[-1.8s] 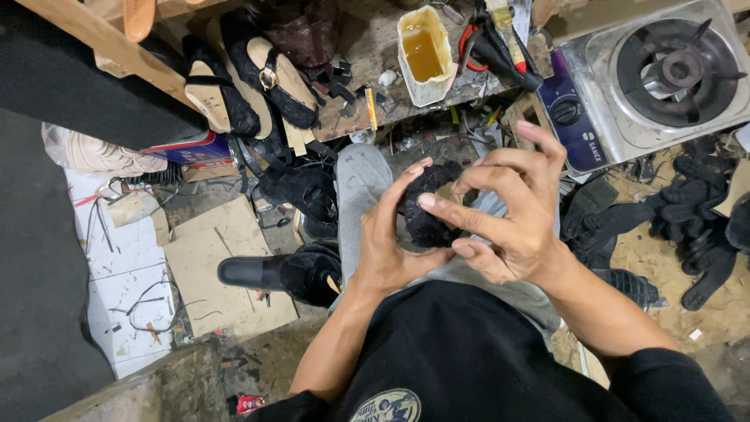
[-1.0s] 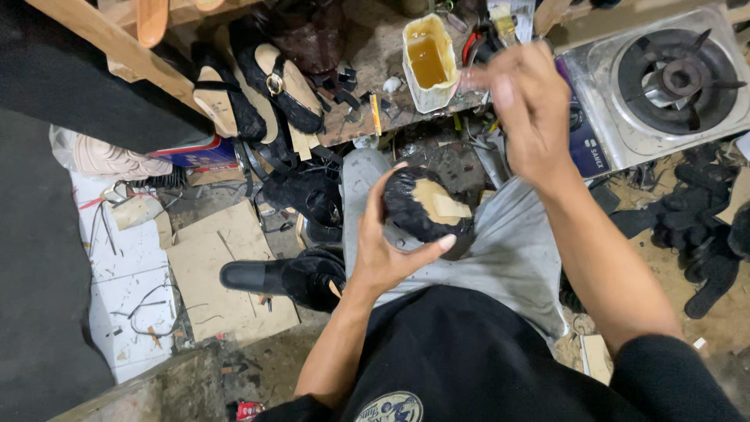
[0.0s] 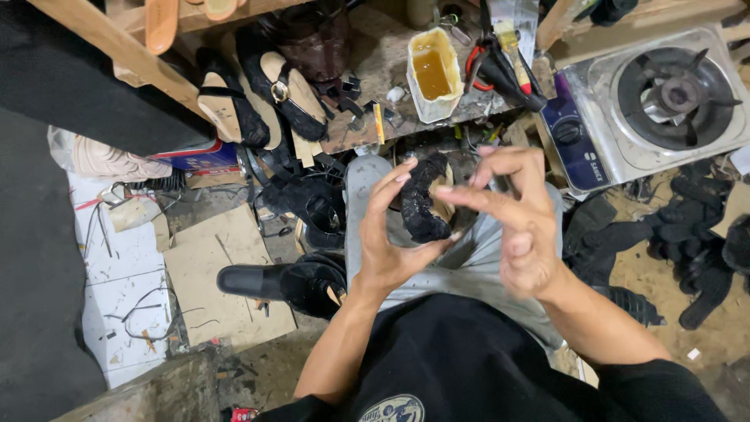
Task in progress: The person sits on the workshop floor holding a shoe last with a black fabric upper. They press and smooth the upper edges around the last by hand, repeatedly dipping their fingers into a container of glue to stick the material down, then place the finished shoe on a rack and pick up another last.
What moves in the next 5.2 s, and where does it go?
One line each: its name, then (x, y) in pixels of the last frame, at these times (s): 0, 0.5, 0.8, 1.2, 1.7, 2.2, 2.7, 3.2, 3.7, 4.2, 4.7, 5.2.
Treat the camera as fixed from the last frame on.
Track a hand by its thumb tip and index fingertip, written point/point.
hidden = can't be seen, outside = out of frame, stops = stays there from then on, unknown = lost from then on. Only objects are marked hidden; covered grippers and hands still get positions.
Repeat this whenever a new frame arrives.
black lace shoe on a last with tan underside: (427, 199) (430, 206) (432, 214) (432, 216) (433, 217) (427, 218) (429, 224) (427, 226) (406, 219) (385, 236) (394, 228) (412, 225)
left hand: (456, 235)/(406, 179) (456, 241)/(408, 177) (460, 247)/(411, 178) (463, 251)/(415, 170) (461, 253)/(416, 172) (456, 252)/(421, 178) (450, 252)/(420, 195) (446, 254)/(421, 198) (389, 225)/(385, 175) (325, 226)/(378, 179) (352, 232)/(371, 172) (402, 236)/(384, 173)
right hand: (520, 240)/(449, 187) (486, 259)/(443, 196) (466, 249)/(433, 193) (470, 255)/(435, 201) (473, 248)/(435, 191) (459, 245)/(430, 197) (451, 242)/(429, 191) (453, 226)/(432, 187) (410, 226)/(409, 199) (425, 77)/(438, 81) (467, 75)/(456, 95) (445, 251)/(413, 176)

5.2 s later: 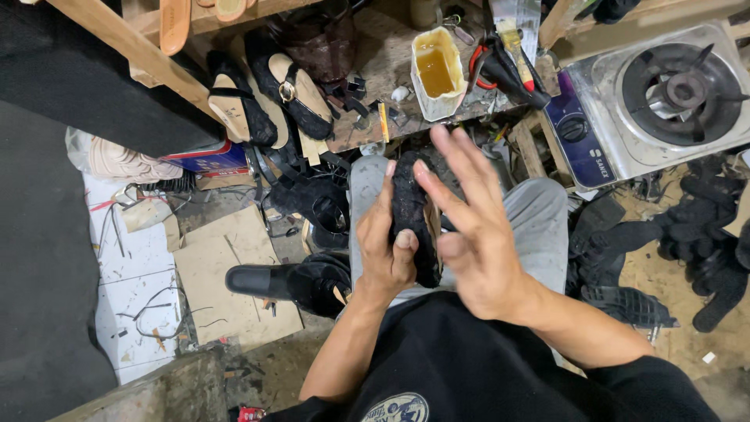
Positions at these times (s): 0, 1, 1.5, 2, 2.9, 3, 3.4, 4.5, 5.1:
black lace shoe on a last with tan underside: (416, 219) (425, 231) stops
left hand: (405, 229)/(388, 168) (395, 221)/(404, 166) (393, 217)/(404, 166) (391, 216)/(404, 164) (395, 219)/(408, 163) (397, 220)/(408, 166) (399, 222)/(411, 171) (401, 218)/(411, 168) (394, 231)/(415, 171)
right hand: (447, 238)/(416, 169) (442, 217)/(426, 166) (432, 220)/(424, 169) (439, 215)/(421, 171) (431, 227)/(422, 185) (438, 219)/(427, 179) (448, 207)/(433, 175) (445, 209)/(432, 177) (467, 193)/(445, 170)

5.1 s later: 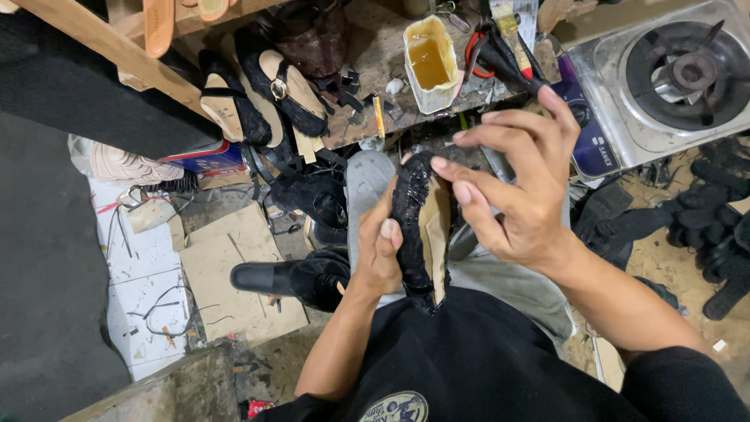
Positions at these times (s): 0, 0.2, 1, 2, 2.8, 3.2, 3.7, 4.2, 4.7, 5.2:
black lace shoe on a last with tan underside: (423, 230) (424, 232) (419, 226) (391, 215) (359, 220) (365, 224) (410, 232) (410, 234) (416, 237) (415, 242)
left hand: (387, 230)/(409, 167) (389, 233)/(410, 171) (370, 219)/(406, 171) (321, 190)/(367, 131) (313, 220)/(357, 190) (325, 224)/(341, 189) (385, 243)/(380, 189) (392, 257)/(382, 193) (401, 258)/(388, 195) (388, 258)/(389, 195)
right hand: (459, 189)/(437, 167) (457, 191)/(437, 168) (457, 186)/(434, 164) (515, 201)/(502, 151) (433, 77)/(439, 72) (432, 62)/(460, 73) (478, 219)/(417, 148) (496, 236)/(428, 167) (463, 223)/(433, 154) (467, 245)/(428, 179)

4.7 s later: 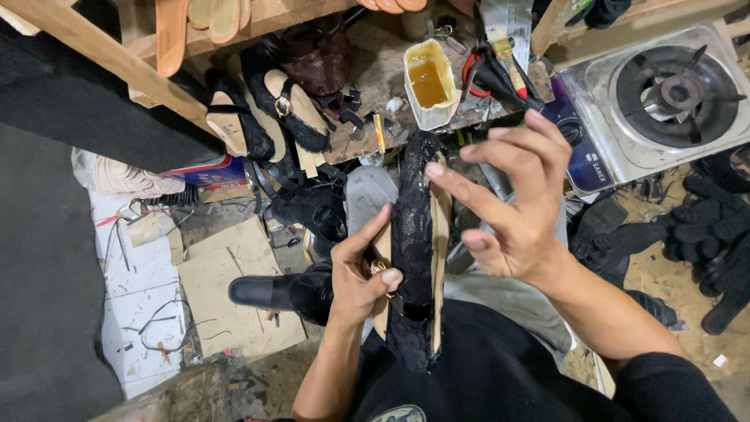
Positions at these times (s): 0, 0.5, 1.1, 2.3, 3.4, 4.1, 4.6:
black lace shoe on a last with tan underside: (416, 250) (415, 255) (420, 258) (419, 259) (423, 255) (417, 250) (392, 233)
left hand: (401, 271)/(389, 209) (389, 270)/(389, 209) (388, 269)/(392, 209) (392, 267)/(392, 210) (406, 276)/(397, 215) (381, 253)/(395, 201) (350, 238)/(382, 206)
right hand: (463, 236)/(433, 168) (467, 257)/(428, 193) (469, 252)/(433, 190) (457, 264)/(427, 224) (467, 231)/(443, 189) (521, 172)/(480, 157) (419, 89)/(435, 91)

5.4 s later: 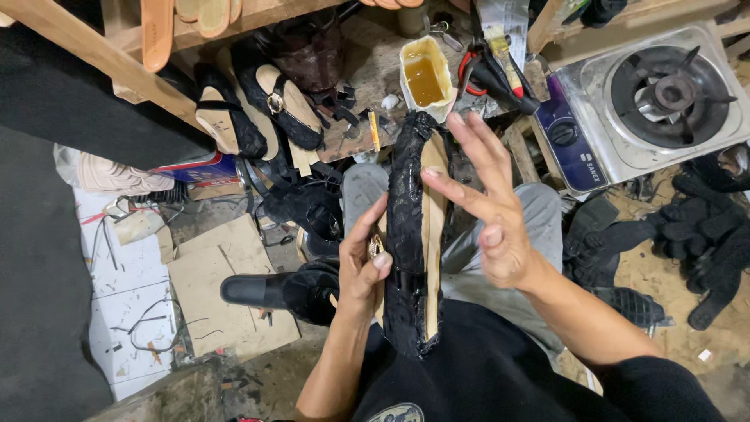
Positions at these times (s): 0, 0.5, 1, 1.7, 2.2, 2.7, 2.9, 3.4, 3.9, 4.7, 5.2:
black lace shoe on a last with tan underside: (415, 234) (415, 242) (416, 244) (418, 243) (415, 243) (398, 246) (405, 246) (410, 244) (410, 249) (399, 260) (404, 273)
left hand: (388, 258)/(387, 198) (388, 264)/(390, 200) (386, 263)/(395, 200) (390, 258)/(396, 200) (384, 249)/(395, 203) (368, 251)/(377, 208) (377, 251)/(385, 210) (387, 250)/(393, 209) (388, 255)/(396, 213) (368, 260)/(390, 228) (368, 269)/(404, 258)
right hand: (494, 227)/(423, 172) (473, 246)/(425, 183) (482, 259)/(428, 197) (465, 281)/(423, 218) (440, 266)/(419, 228) (418, 266)/(405, 237) (428, 267)/(412, 237) (437, 268)/(421, 243) (446, 270)/(428, 254) (473, 263)/(461, 238) (481, 275)/(482, 248)

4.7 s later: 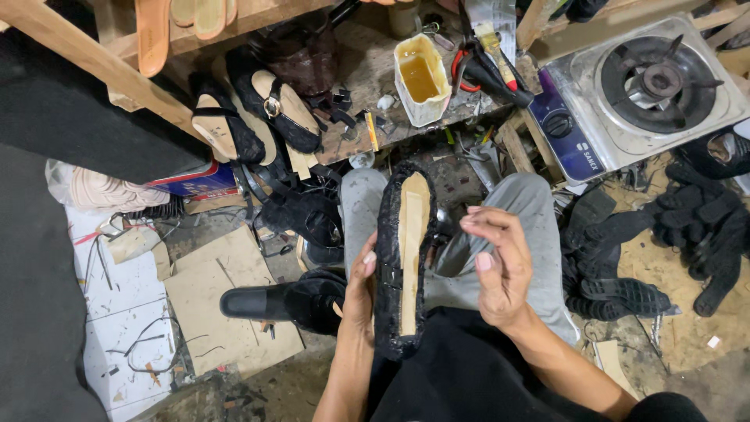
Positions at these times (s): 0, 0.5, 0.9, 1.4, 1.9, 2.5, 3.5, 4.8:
black lace shoe on a last with tan underside: (403, 259) (408, 273) (438, 274) (452, 278) (441, 276) (416, 275) (458, 244) (443, 250)
black shoe with gold buckle on a last: (279, 105) (279, 105) (279, 105) (279, 105) (279, 105) (279, 105) (279, 105) (333, 76)
left hand: (372, 260)/(392, 228) (372, 271)/(407, 258) (400, 272)/(431, 258) (412, 276)/(448, 255) (412, 275)/(427, 244) (383, 272)/(414, 258) (430, 240)/(448, 217) (417, 248)/(436, 224)
right hand: (480, 254)/(466, 230) (488, 267)/(487, 240) (514, 273)/(519, 247) (514, 270)/(524, 243) (490, 281)/(498, 249) (483, 253)/(491, 221) (399, 155)/(384, 113) (346, 55)/(369, 17)

